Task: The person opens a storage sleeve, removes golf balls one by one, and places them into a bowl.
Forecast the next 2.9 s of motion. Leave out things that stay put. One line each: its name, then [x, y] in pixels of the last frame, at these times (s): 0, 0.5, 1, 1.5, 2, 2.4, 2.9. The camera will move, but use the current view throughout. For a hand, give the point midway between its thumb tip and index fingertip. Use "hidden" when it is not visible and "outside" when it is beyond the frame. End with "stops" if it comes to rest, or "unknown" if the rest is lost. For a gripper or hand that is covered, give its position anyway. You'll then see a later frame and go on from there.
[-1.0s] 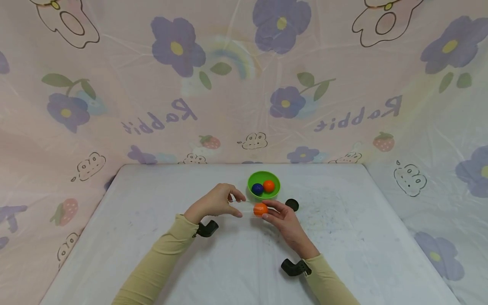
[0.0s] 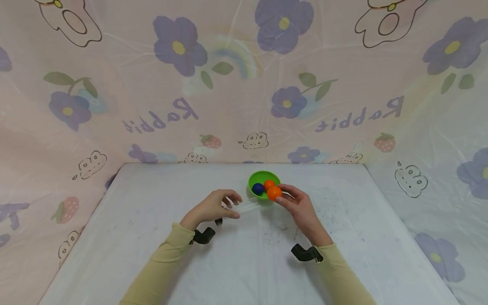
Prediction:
orange golf ball: [274, 193] [273, 188] [270, 187] [269, 189] [267, 191] stops
right hand: [280, 194] [278, 187] [274, 187] [271, 190] [268, 191] [268, 191] [272, 189]

